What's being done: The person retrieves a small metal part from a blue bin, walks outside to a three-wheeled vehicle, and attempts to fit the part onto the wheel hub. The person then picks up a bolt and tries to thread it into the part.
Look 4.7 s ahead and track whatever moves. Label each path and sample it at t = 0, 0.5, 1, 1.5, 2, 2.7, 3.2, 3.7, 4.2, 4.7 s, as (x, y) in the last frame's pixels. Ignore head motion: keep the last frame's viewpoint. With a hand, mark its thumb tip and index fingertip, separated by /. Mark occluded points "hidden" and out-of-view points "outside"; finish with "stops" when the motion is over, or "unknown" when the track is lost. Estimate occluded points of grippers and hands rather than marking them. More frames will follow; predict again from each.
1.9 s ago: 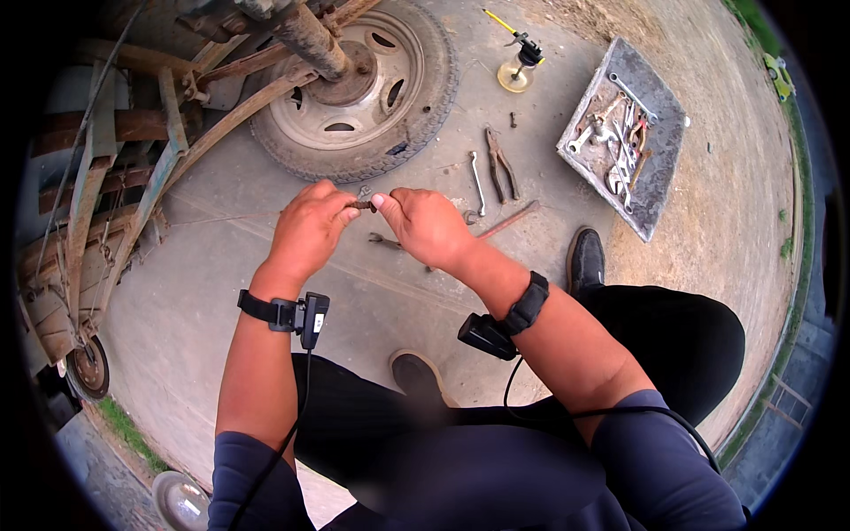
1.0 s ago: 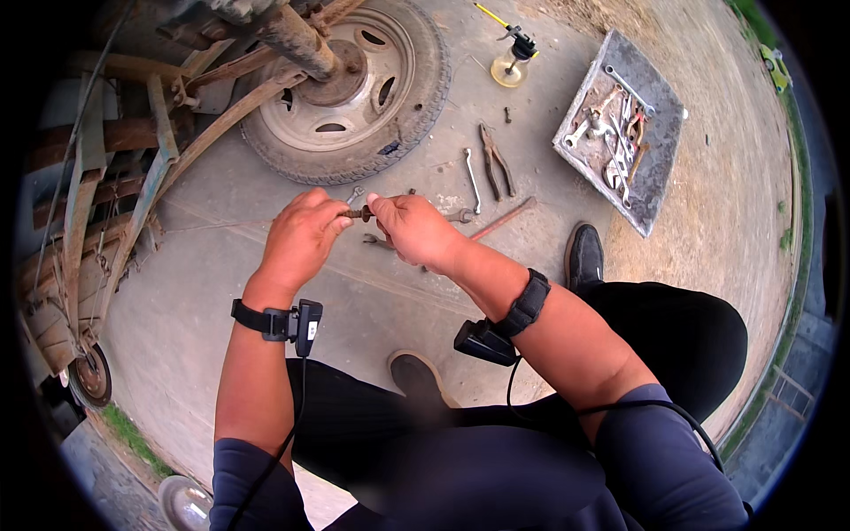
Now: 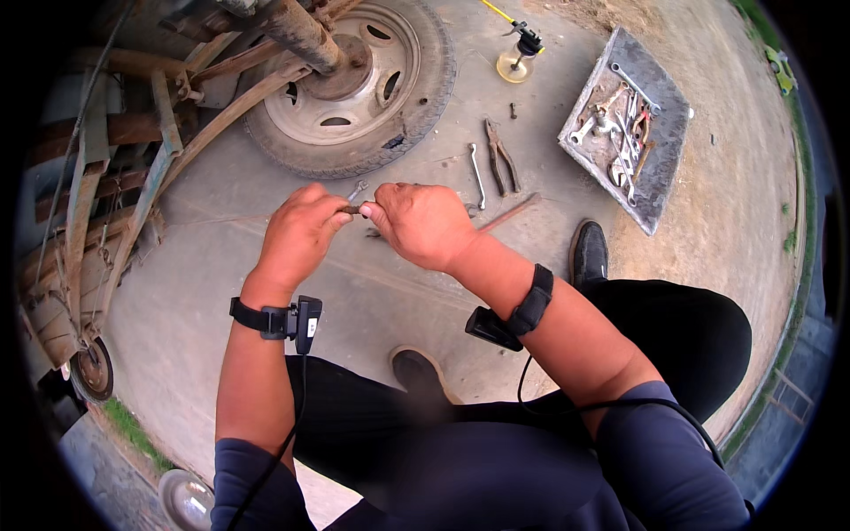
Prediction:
rusty threaded rod with spring, washer and nut: (352, 210) (353, 210) (354, 209) (356, 210) (356, 212) (354, 209) (352, 212) (350, 203) (341, 195) (340, 200)
large rusty open-ended wrench: (460, 212) (460, 212) (460, 212) (460, 212) (460, 212) (460, 212) (460, 212) (460, 212) (460, 212) (426, 213)
left hand: (347, 217)/(343, 209) (346, 219)/(344, 208) (348, 217)/(345, 207) (346, 218)/(344, 209) (346, 220)/(344, 211) (347, 219)/(344, 207) (346, 220)/(343, 211) (338, 210)/(337, 200) (333, 205)/(328, 191) (330, 209)/(325, 197)
right hand: (364, 208)/(392, 212) (367, 214)/(392, 211) (365, 210)/(396, 214) (371, 198)/(389, 224) (369, 203)/(386, 225) (363, 205)/(386, 219) (365, 206)/(387, 219) (421, 160)/(417, 202) (477, 215)/(475, 208) (470, 223)/(476, 212)

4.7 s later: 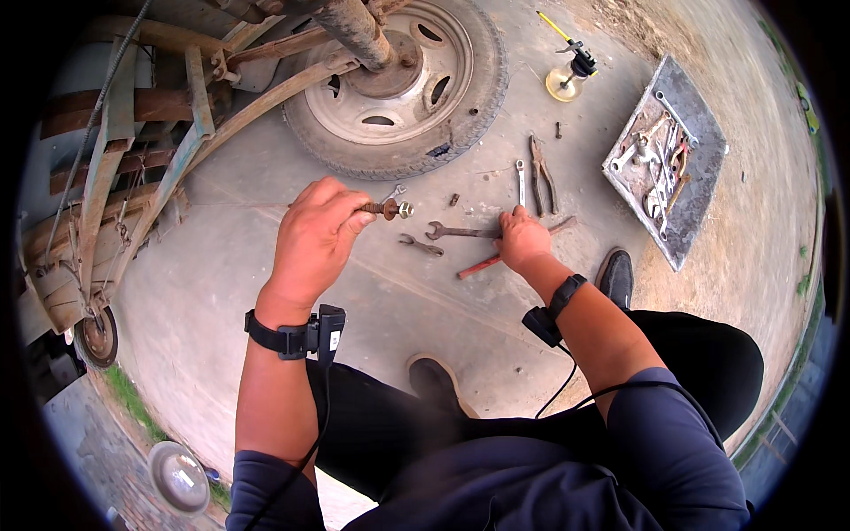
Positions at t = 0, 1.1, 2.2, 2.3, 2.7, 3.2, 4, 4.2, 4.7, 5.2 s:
rusty threaded rod with spring, washer and nut: (381, 208) (380, 207) (387, 202) (387, 201) (391, 196) (393, 193) stops
large rusty open-ended wrench: (469, 232) (359, 241) (398, 238) (406, 240) (413, 240) (423, 241) (429, 242) (427, 242) (426, 247) (387, 275)
left hand: (370, 217)/(366, 203) (365, 213)/(362, 200) (370, 210)/(369, 198) (371, 209)/(370, 197) (376, 204)/(374, 190) (378, 201)/(374, 187) unknown
right hand: (502, 239)/(509, 229) (451, 208)/(430, 196) (427, 210)/(411, 205) (428, 210)/(413, 206) (430, 211)/(418, 203) (434, 215)/(429, 191) (430, 215)/(418, 191) (428, 217)/(417, 193) (422, 223)/(417, 203) (416, 288)/(399, 263)

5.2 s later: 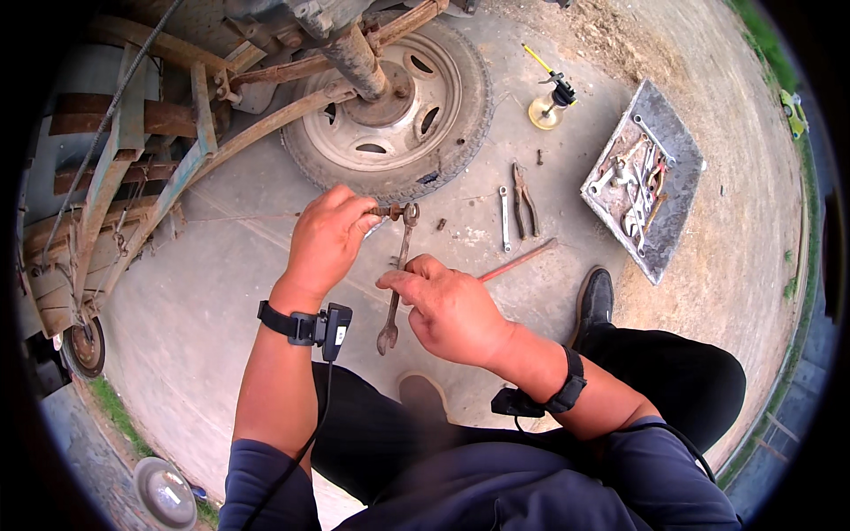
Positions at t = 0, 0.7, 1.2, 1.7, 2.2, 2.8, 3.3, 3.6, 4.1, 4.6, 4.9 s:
rusty threaded rod with spring, washer and nut: (386, 212) (388, 244) (385, 245) (388, 244) (385, 233) (389, 220) (396, 216) (395, 217) (394, 218) (389, 228) (393, 231)
large rusty open-ended wrench: (398, 279) (428, 200) (437, 215) (443, 226) (458, 223) (461, 246) (453, 247) (438, 228) (418, 185) (378, 197) (377, 191)
left hand: (372, 217)/(370, 204) (374, 250)/(372, 240) (369, 251)/(370, 240) (373, 249)/(371, 239) (370, 239)/(368, 229) (371, 226)/(370, 215) (377, 224)/(375, 212) unknown
right hand: (409, 303)/(394, 280) (430, 175)/(443, 183) (448, 184)/(445, 201) (460, 199)/(454, 215) (486, 206)/(466, 210) (442, 243)/(438, 220) (437, 237)/(427, 217) (416, 217)/(413, 197) (390, 194)/(409, 186) (364, 219)/(389, 204) (355, 210)/(387, 199)

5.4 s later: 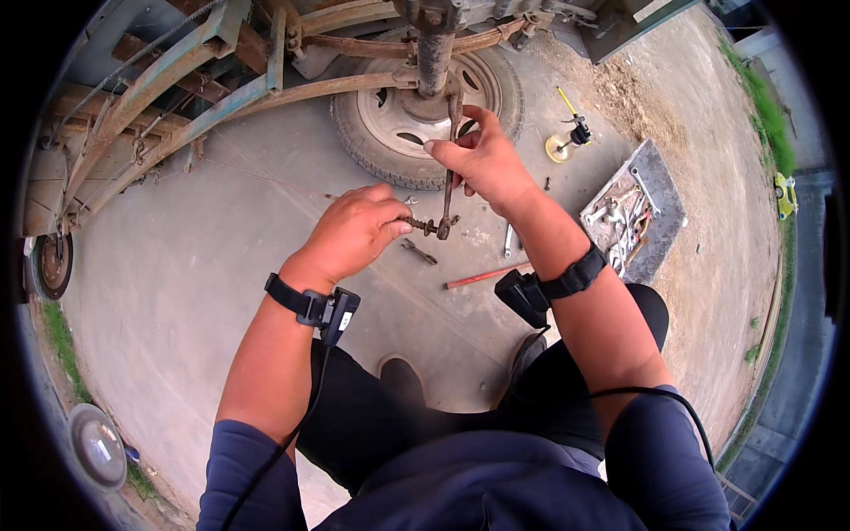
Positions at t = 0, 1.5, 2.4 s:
rusty threaded rod with spring, washer and nut: (420, 224) hidden (429, 197)
large rusty open-ended wrench: (450, 166) (421, 219) (453, 242)
left hand: (405, 227)/(404, 217) (416, 207)/(413, 199) (413, 201)/(411, 191)
right hand: (431, 145)/(465, 120) (410, 246)/(430, 210) (456, 260)/(457, 260)

